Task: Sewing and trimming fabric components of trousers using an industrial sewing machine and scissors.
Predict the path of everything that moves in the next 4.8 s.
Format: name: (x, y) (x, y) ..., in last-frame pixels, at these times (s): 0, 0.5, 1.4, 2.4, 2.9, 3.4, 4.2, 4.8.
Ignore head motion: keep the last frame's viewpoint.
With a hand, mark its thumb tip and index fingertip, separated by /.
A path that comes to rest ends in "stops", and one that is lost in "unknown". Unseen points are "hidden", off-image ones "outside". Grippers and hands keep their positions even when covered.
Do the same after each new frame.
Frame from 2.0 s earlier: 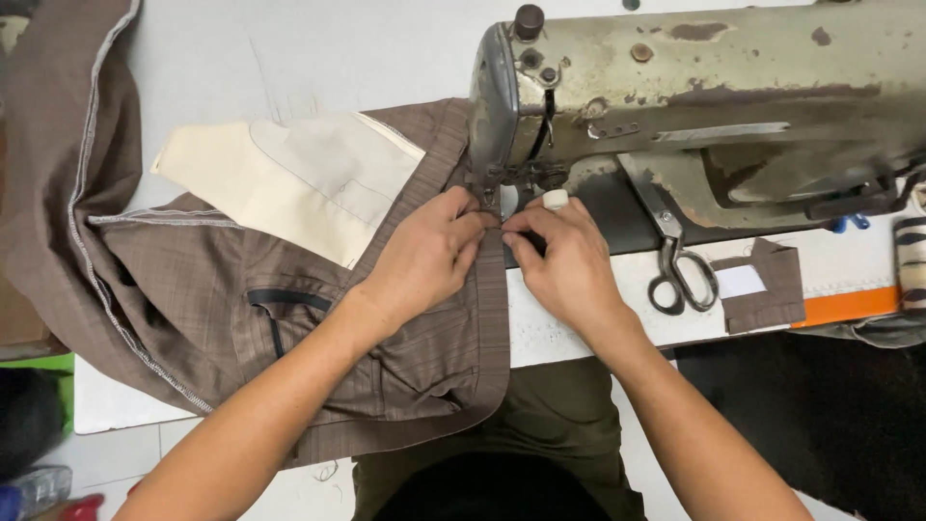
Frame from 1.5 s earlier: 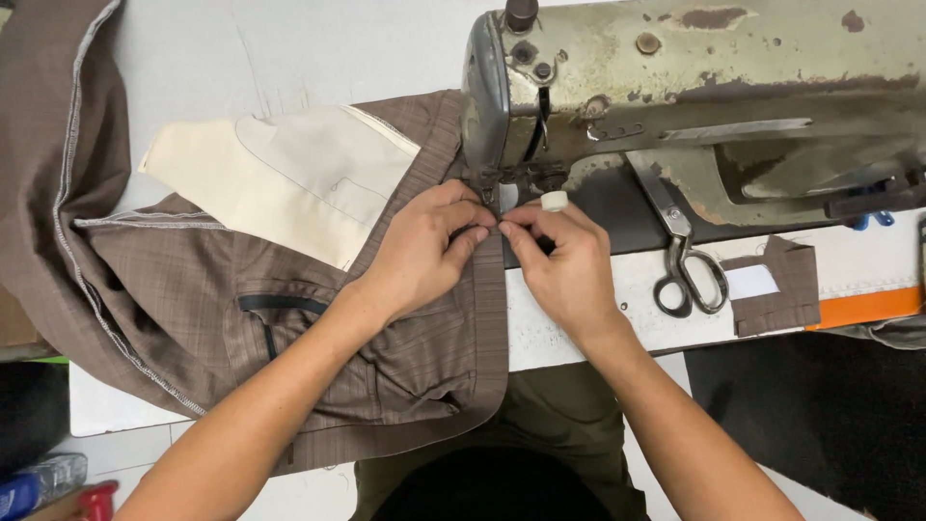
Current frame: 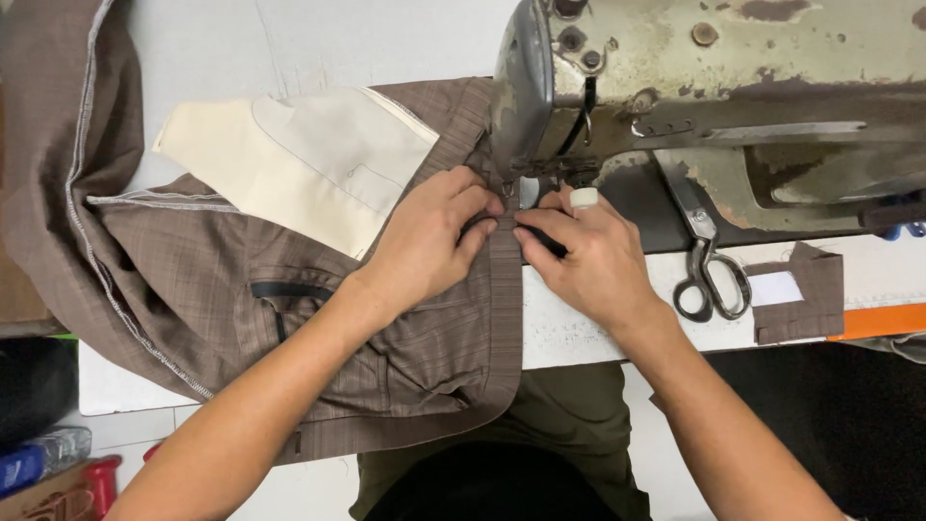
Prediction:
left hand: (493, 226)/(492, 215) (474, 216)/(475, 211) (504, 224)/(502, 216) (510, 222)/(502, 220) (505, 225)/(500, 224) (434, 223)/(430, 215) (504, 228)/(491, 230) (494, 206)/(486, 203)
right hand: (522, 227)/(524, 220) (525, 226)/(524, 223) (519, 227)/(516, 219) (515, 260)/(521, 228) (505, 300)/(515, 265) (503, 299)/(513, 264) (503, 303)/(511, 262) (493, 276)/(498, 234)

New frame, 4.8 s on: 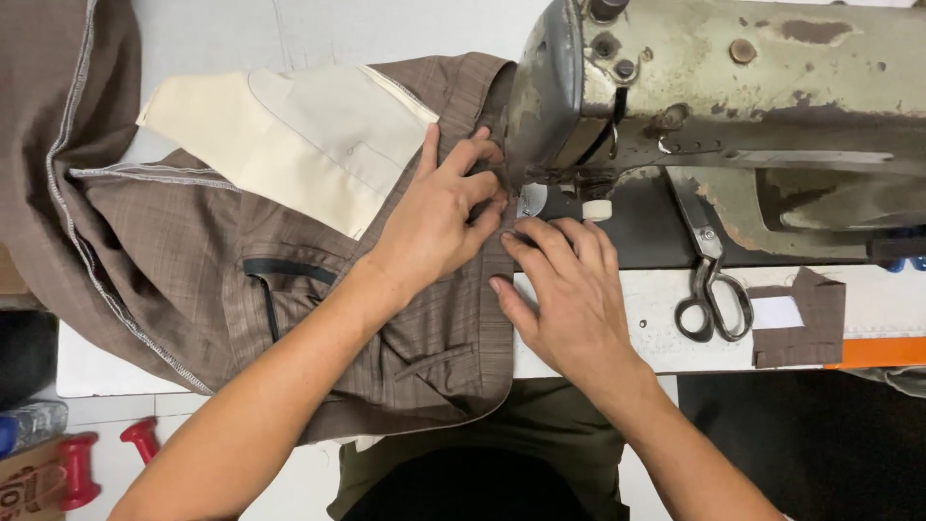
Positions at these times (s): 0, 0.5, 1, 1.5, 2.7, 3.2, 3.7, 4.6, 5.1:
brown trousers with cream pocket lining: (265, 221) (267, 221) (266, 223) (270, 222) (268, 225) (277, 220) (217, 237) (124, 300) (134, 308)
left hand: (501, 210)/(493, 206) (502, 207)/(494, 202) (504, 204)/(494, 204) (503, 196)/(494, 209) (499, 200)/(494, 201) (511, 93)/(495, 51) (409, 73)/(397, 61) (346, 123)/(314, 113) (383, 164)/(356, 144)
right hand: (495, 282)/(504, 239) (495, 274)/(505, 235) (662, 251)/(680, 222) (824, 263)/(821, 252) unknown

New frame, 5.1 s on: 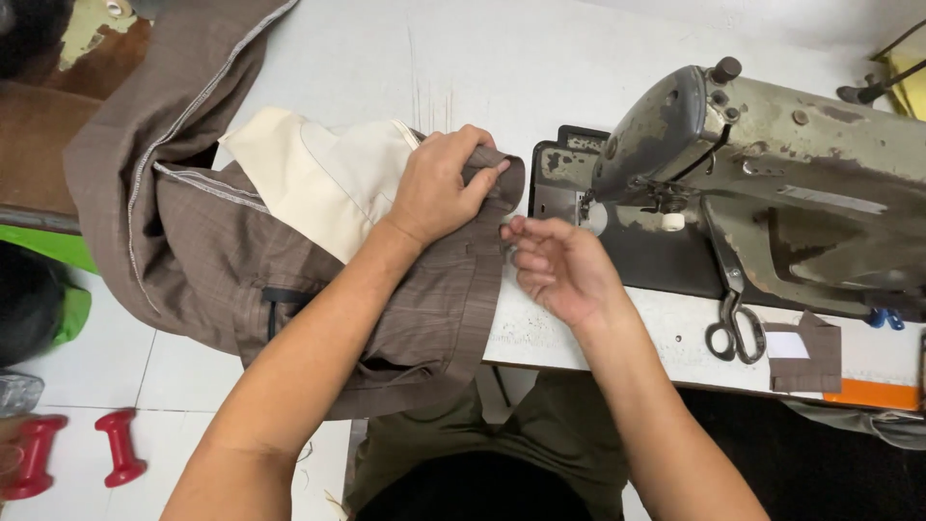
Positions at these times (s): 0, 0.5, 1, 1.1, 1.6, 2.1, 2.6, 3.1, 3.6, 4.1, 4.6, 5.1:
brown trousers with cream pocket lining: (282, 246) (280, 241) (294, 241) (299, 239) (299, 246) (300, 253) (307, 251) (315, 249) (324, 252) (421, 174) (442, 195) (438, 215)
large metal tailor's scissors: (732, 289) (732, 289) (732, 289) (732, 289) (726, 260) (625, 306) (570, 313) (581, 304) (632, 317) (772, 302) (780, 313) (780, 313)
left hand: (502, 168)/(490, 148) (460, 127)/(456, 124) (493, 145)/(491, 133) (494, 143)/(493, 129) (500, 208)/(498, 213) (507, 275)/(503, 274) (506, 262)/(500, 267) (509, 262)/(500, 268) (505, 271)/(502, 266) (613, 271)/(566, 202) (601, 248)/(555, 172) (593, 250)/(559, 147)
right hand: (529, 223)/(508, 221) (536, 262)/(567, 292) (543, 279)/(542, 259) (513, 253)/(520, 249) (708, 267)/(741, 241) (625, 305)/(602, 295) (539, 300)/(540, 310) (540, 290)/(539, 283) (590, 295)/(586, 287) (735, 277)/(735, 253) (491, 408)/(496, 411) (569, 423)/(564, 411)

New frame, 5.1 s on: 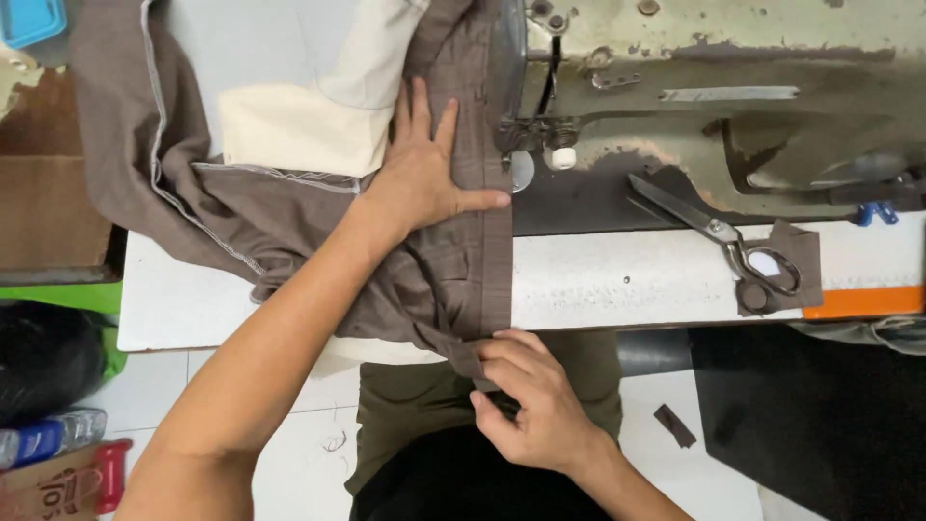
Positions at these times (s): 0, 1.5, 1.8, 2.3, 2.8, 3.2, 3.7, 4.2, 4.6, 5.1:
large metal tailor's scissors: (725, 234) (725, 234) (725, 234) (720, 238) (545, 312) (550, 299) (676, 220) stops
left hand: (506, 204)/(453, 101) (475, 210)/(470, 203) (479, 211)/(473, 204) (482, 218)/(491, 209) (486, 212)/(490, 210) (485, 212)/(492, 210) (498, 219)/(497, 210) (495, 207)/(499, 206) (495, 209)/(498, 202) (489, 204)/(489, 190)
right hand: (476, 390)/(477, 378) (470, 298)/(478, 249) (550, 298)/(556, 255) (742, 300)/(741, 235) (560, 353)/(552, 307) (543, 340)/(556, 289) (582, 231)/(573, 203) (513, 204)/(513, 203) (512, 211)/(507, 208) (516, 211)/(511, 204)

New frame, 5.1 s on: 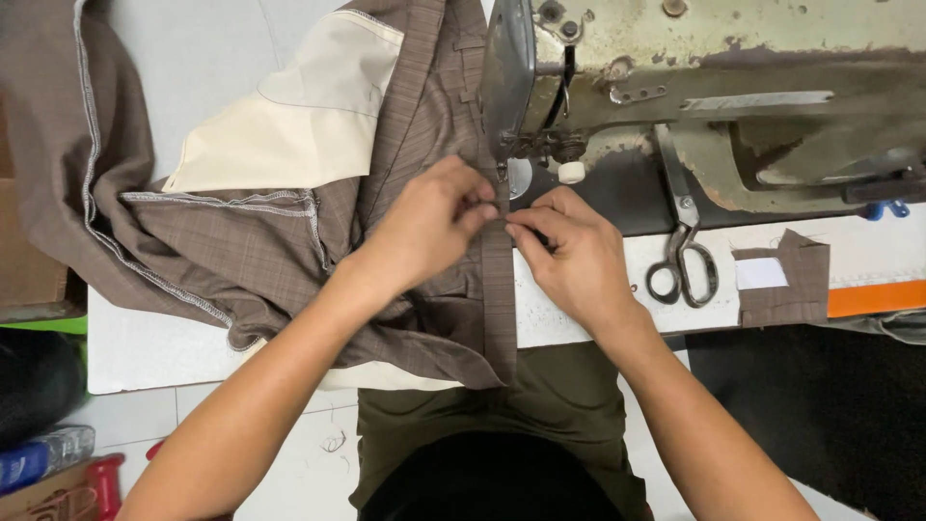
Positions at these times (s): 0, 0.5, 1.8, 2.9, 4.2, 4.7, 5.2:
brown trousers with cream pocket lining: (289, 221) (290, 221) (290, 219) (288, 220) (294, 219) (291, 220) (289, 184)
left hand: (487, 217)/(485, 201) (483, 219)/(485, 203) (491, 220)/(485, 217) (477, 215)/(476, 208) (453, 219)/(461, 215) (491, 230)/(485, 223) (486, 187)/(482, 179)
right hand: (516, 226)/(511, 218) (512, 223)/(508, 216) (510, 218)/(505, 214) (506, 219)/(506, 212) (500, 285)/(497, 246) (499, 290)/(499, 248) (496, 244)/(495, 201)

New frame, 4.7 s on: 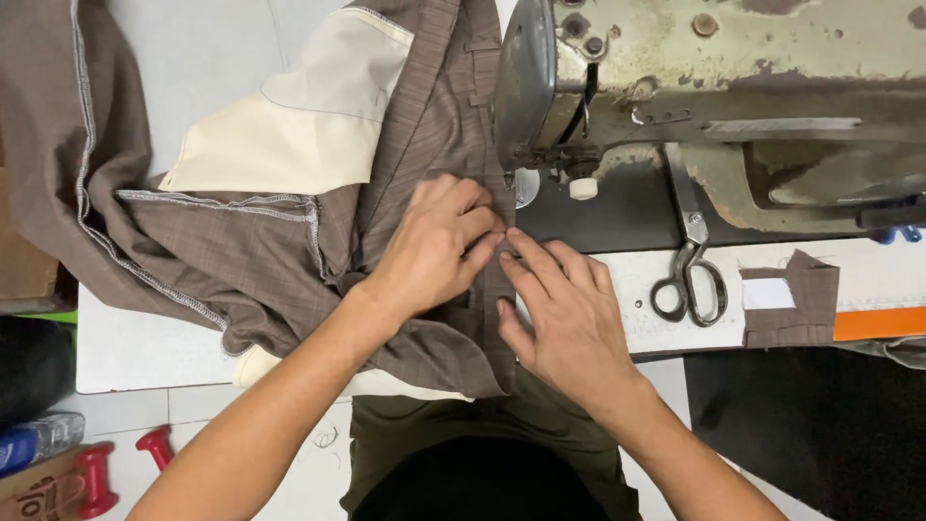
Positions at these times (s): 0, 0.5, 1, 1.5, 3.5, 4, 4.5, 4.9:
brown trousers with cream pocket lining: (292, 224) (291, 186) (290, 185) (294, 184) (291, 186) (288, 184) (292, 143) (265, 159)
left hand: (497, 240)/(490, 233) (493, 196)/(488, 187) (494, 193)/(488, 184) (490, 188)/(490, 187) (494, 192)/(487, 182) (495, 193)/(487, 158) (501, 220)/(482, 131) (313, 282)/(323, 266)
right hand: (503, 303)/(504, 260) (501, 255)/(501, 212) (501, 253)/(502, 208) (809, 228)/(858, 191) unknown

